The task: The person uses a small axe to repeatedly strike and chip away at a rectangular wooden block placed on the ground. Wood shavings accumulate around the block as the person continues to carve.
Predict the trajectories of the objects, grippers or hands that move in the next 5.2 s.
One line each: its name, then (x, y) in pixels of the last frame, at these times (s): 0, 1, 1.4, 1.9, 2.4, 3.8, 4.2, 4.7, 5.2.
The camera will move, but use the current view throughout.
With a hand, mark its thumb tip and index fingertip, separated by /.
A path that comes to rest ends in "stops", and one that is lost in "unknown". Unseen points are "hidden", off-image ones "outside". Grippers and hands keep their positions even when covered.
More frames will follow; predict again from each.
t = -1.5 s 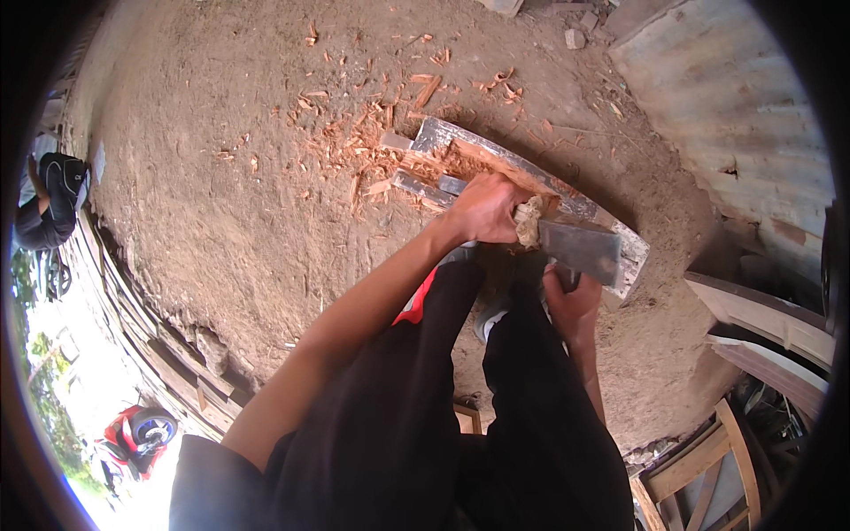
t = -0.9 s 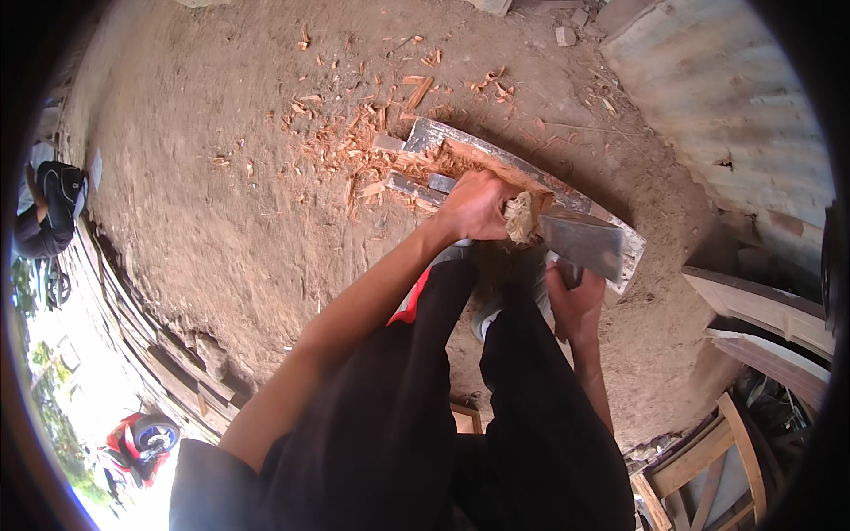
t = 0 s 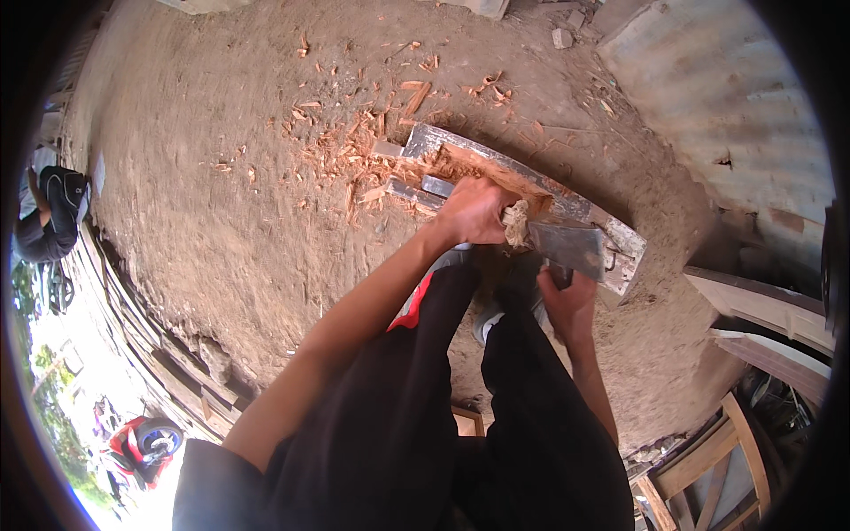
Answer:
small steel axe: (566, 255) (576, 249) (606, 249) (573, 236) (579, 242) (593, 260) (604, 260) (558, 247) (587, 232)
chisel with frayed wooden handle: (478, 207) (480, 199) (479, 197) (474, 197) (474, 193) (478, 223) (484, 212) (472, 189) (471, 193)
left hand: (506, 228)/(507, 207) (504, 218)/(500, 198) (505, 217)/(503, 197) (497, 214)/(495, 199) (495, 211)/(495, 195) (494, 248)/(500, 236) (508, 239)/(519, 212) (504, 203)/(496, 188) (495, 210)/(497, 191)
right hand: (547, 269)/(552, 259) (550, 258)/(557, 259) (557, 252)/(556, 259) (552, 247)/(554, 255) (542, 250)/(550, 245) (553, 279)/(557, 283) (564, 279)/(567, 285) (543, 255)/(547, 258) (541, 240)/(544, 245)

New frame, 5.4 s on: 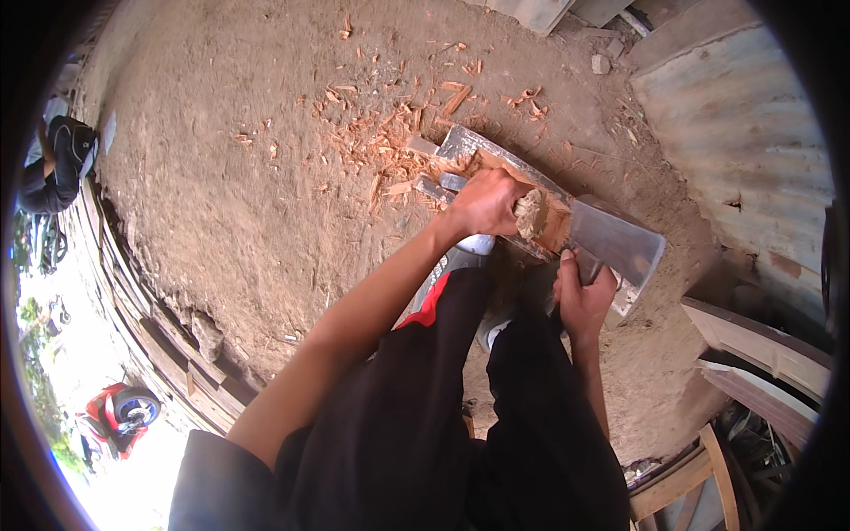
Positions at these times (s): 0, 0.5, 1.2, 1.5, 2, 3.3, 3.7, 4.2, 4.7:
small steel axe: (604, 251) (580, 241) (580, 251) (585, 252) (609, 266) (590, 257) (608, 270) (581, 255) (600, 277)
chisel with frayed wooden handle: (494, 202) (492, 202) (489, 199) (490, 200) (491, 200) (485, 200) (476, 190) (490, 199) (487, 192)
left hand: (514, 220)/(518, 201) (512, 219)/(513, 204) (509, 217)/(511, 200) (514, 219)/(515, 204) (505, 217)/(514, 201) (499, 218)/(500, 205) (503, 212)/(495, 197) (507, 217)/(507, 203) (508, 210)/(507, 197)

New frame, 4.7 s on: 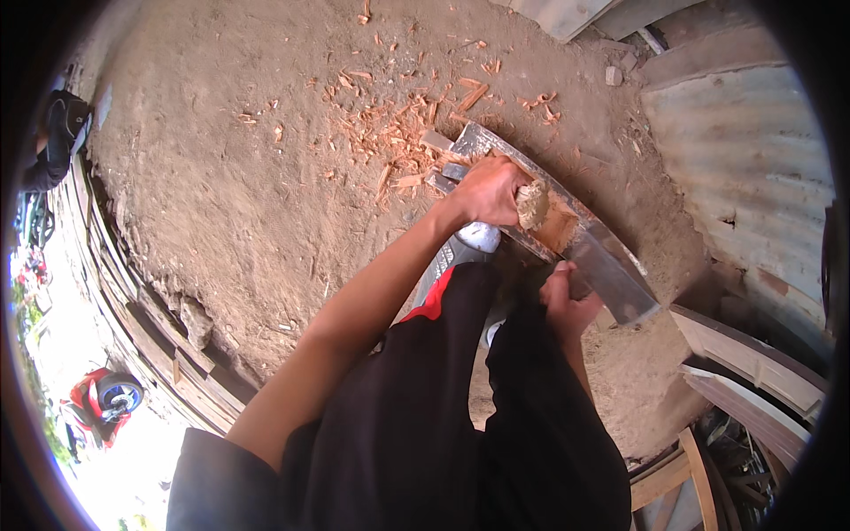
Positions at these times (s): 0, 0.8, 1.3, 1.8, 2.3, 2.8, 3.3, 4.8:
small steel axe: (600, 280) (599, 256) (577, 250) (628, 304) (635, 317) (634, 322) (635, 326) (620, 301)
chisel with frayed wooden handle: (495, 191) (489, 194) (459, 194) (536, 243) (505, 220) (546, 224) (571, 249) (549, 222)
left hand: (516, 210)/(515, 198) (506, 215)/(509, 203) (496, 213)/(485, 201) (551, 267)/(563, 255) (516, 249)/(518, 235) (557, 248)/(563, 233) (584, 274)/(588, 262) (568, 244)/(571, 233)
right hand: (553, 264)/(558, 263) (557, 255)/(557, 261) (546, 262)/(550, 268) (590, 301)/(586, 306) (603, 315)/(599, 320) (604, 322)/(599, 328) (608, 328)/(602, 333) (618, 301)/(590, 318)

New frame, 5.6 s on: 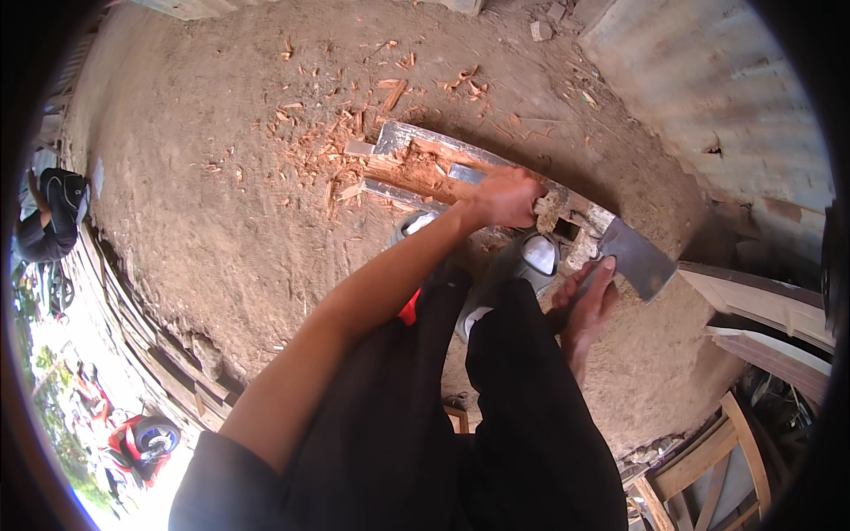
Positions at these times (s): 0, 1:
right hand: (602, 254)/(574, 273) (585, 263)/(567, 273)

